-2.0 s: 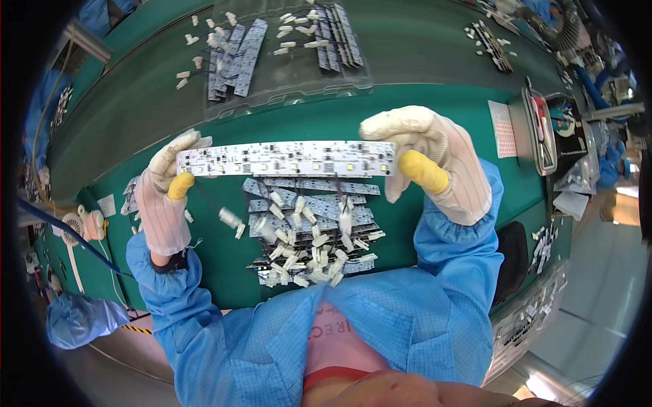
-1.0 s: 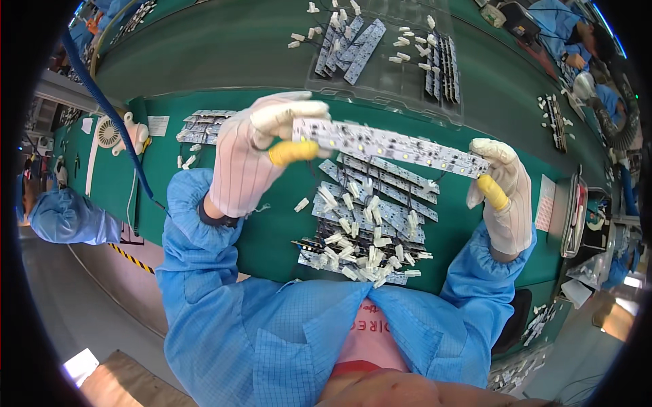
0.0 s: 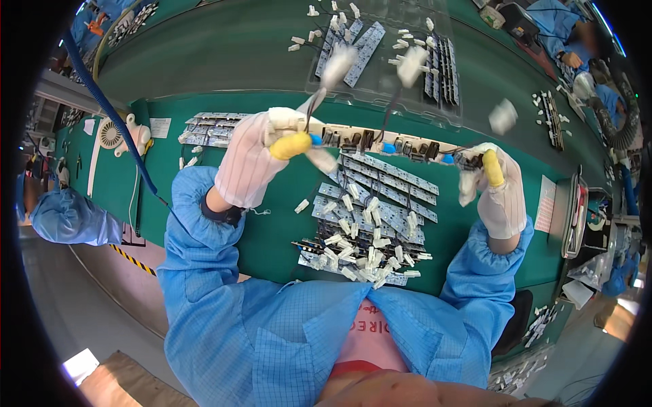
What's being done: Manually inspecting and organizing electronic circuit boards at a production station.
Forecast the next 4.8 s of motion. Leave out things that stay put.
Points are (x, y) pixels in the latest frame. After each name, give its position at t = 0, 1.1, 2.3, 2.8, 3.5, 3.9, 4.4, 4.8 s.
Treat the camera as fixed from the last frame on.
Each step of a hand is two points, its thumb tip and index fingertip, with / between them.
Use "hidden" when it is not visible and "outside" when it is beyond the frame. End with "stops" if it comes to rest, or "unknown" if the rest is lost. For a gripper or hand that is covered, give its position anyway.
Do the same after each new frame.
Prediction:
white LED circuit board with wires: (392, 146) (224, 109) hidden hidden hidden hidden hidden hidden
stack of wired circuit boards: (212, 130) (212, 130) (228, 28) (210, 25) stops
left hand: (305, 146)/(312, 129) (191, 97)/(195, 93) (242, 48)/(225, 38) (290, 53)/(273, 22) (421, 141)/(434, 120) (422, 180)/(397, 167) (431, 144)/(420, 129) (429, 191)/(448, 154)
right hand: (496, 161)/(466, 150) (444, 184)/(444, 149) (459, 196)/(457, 174) (429, 192)/(420, 176) (446, 97)/(469, 58) (439, 110)/(455, 52) (505, 131)/(506, 37) (575, 125)/(529, 34)

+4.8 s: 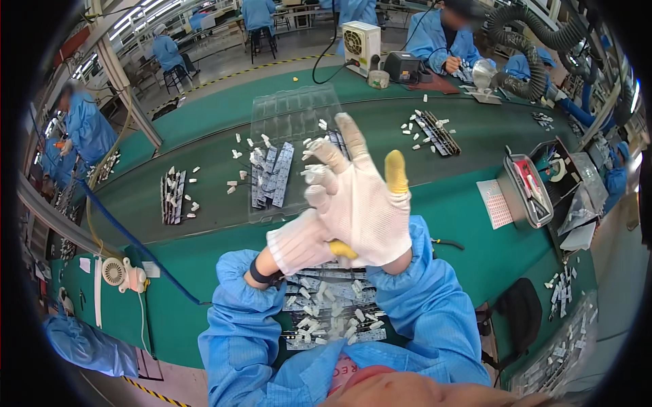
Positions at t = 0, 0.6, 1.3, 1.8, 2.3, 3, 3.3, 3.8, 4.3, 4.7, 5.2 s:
bundle of wired circuit boards: (436, 133) (436, 133) (436, 133) (436, 133) (436, 133) (396, 140) (310, 212) (311, 248) (316, 239) (319, 238) (315, 254)
left hand: (350, 259)/(356, 226) (309, 185)/(302, 165) (302, 186)/(297, 159) (325, 214)/(324, 186) (337, 295)/(338, 262) (333, 289)/(337, 260) (320, 274)/(323, 252) (300, 267)/(301, 253) (281, 258)/(293, 247) (266, 242)/(280, 236) (221, 237)/(249, 214)
right hand: (409, 149)/(345, 115) (348, 202)/(344, 131) (320, 203)/(322, 202) (343, 232)/(336, 226) (419, 157)/(439, 129) (414, 141)/(403, 135) (370, 221)/(352, 210) (363, 248)/(335, 228) (351, 229)/(347, 218) (352, 226)/(349, 219) (360, 222)/(358, 206)

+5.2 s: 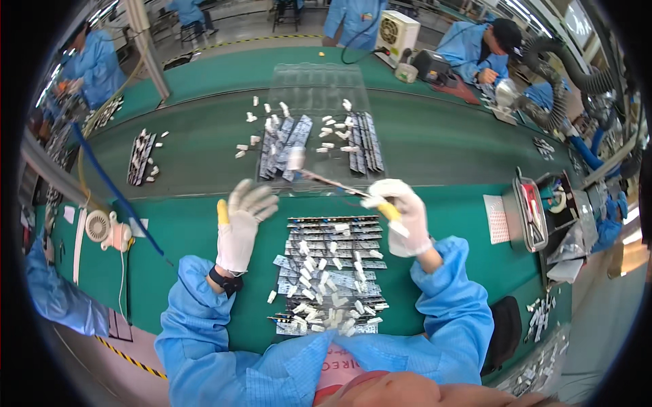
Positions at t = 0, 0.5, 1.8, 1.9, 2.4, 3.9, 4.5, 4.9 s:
white LED circuit board with wires: (341, 186) (322, 223) (325, 223) (324, 225) (326, 229) (328, 233) (323, 230) (300, 230)
left hand: (224, 203)/(256, 182) (264, 222)/(282, 218) (272, 241)/(272, 221) (277, 241)/(274, 219) (278, 253)/(276, 220) (280, 263)/(277, 227) (275, 260)/(270, 228) (235, 225)/(241, 220)
right hand: (373, 211)/(375, 194) (370, 227)/(373, 190) (389, 213)/(377, 205) (393, 213)/(383, 201) (394, 216)/(391, 196) (397, 217)/(391, 196) (408, 214)/(392, 197) (383, 221)/(383, 177)

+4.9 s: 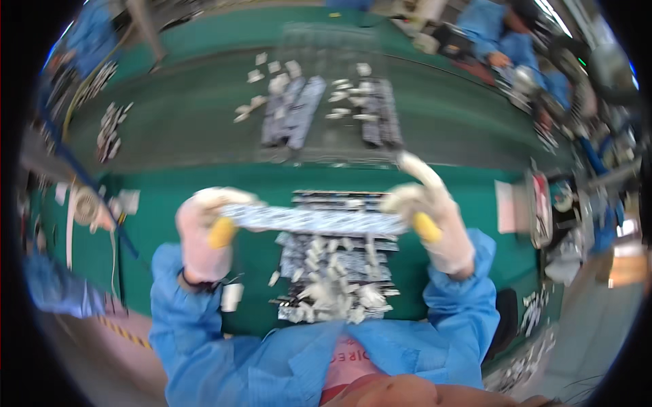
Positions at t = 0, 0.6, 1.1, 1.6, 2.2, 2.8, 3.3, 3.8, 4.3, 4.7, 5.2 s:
white LED circuit board with wires: (314, 220) (305, 255) (94, 236) (279, 250) (349, 214) (348, 216) (351, 224) (346, 227) (347, 229) (343, 228) (350, 224)
left hand: (233, 214)/(241, 205) (220, 217)/(237, 210) (75, 249)/(64, 240) (177, 212)/(211, 202) (266, 233)/(265, 197) (292, 257)/(279, 201) (292, 261)/(287, 215) (285, 261)/(279, 216) (278, 252)/(271, 208) (268, 229)/(267, 202) (260, 215)/(260, 181)
right hand: (415, 215)/(411, 158) (373, 59)/(436, 2) (561, 241)/(577, 232) (389, 256)/(380, 235) (466, 196)/(417, 185) (440, 204)/(420, 181) (445, 209)/(423, 185) (442, 215)/(430, 188) (442, 228)/(429, 198) (438, 236)/(423, 202) (445, 247)/(416, 207)

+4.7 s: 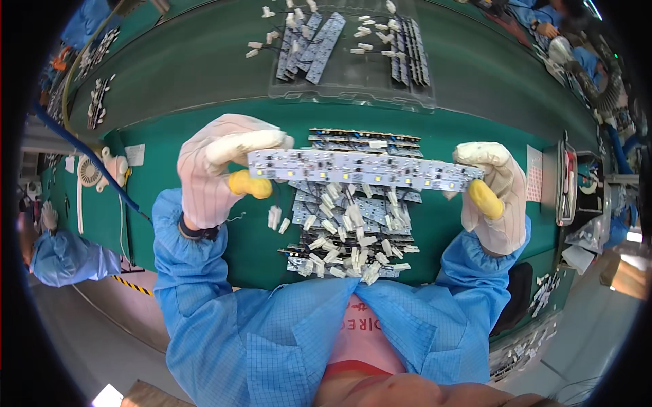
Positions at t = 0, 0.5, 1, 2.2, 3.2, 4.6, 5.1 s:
white LED circuit board with wires: (367, 169) (374, 164) (368, 159) (355, 147) (363, 137) (184, 144) (184, 144)
white LED circuit board with wires: hidden hidden hidden hidden hidden (379, 108) (336, 142)
left hand: (277, 166)/(278, 135) (268, 150)/(270, 113) (264, 162)/(263, 114) (278, 132)/(276, 99) (269, 125)/(279, 106) (283, 131)/(293, 97) (268, 148)/(309, 120)
right hand: (476, 191)/(458, 150) (486, 204)/(452, 154) (470, 187)/(452, 145) (466, 194)/(449, 144) (482, 158)/(440, 149) (437, 128)/(433, 118) (430, 171)/(454, 106)

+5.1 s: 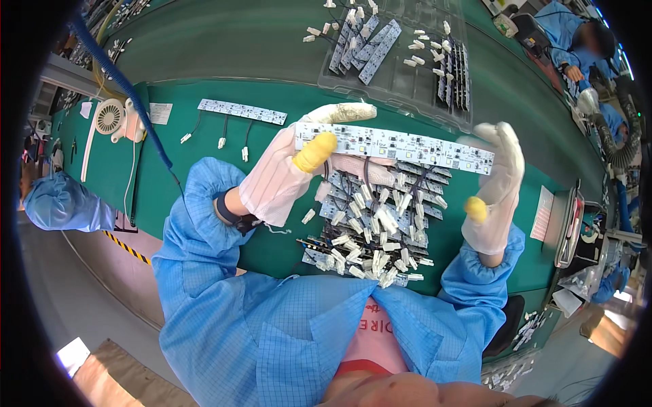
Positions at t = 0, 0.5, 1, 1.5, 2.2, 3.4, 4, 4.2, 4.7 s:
white LED circuit board with wires: (397, 146) (410, 160) (417, 165) (414, 165) (413, 167) (416, 174) (421, 162) (416, 161) (407, 162)
left hand: (335, 134)/(371, 118) (356, 186)/(356, 128) (351, 191)/(351, 135) (344, 181)/(344, 130) (332, 178)/(337, 117) (333, 157)/(339, 119) (325, 124)/(325, 96) (325, 140)/(323, 97) (338, 176)/(343, 121)
right hand: (472, 191)/(500, 138) (501, 170)/(488, 153) (512, 180)/(495, 154) (521, 193)/(495, 161) (502, 198)/(496, 168) (502, 206)/(495, 176) (509, 211)/(492, 171) (501, 206)/(492, 166) (500, 189)/(489, 157)

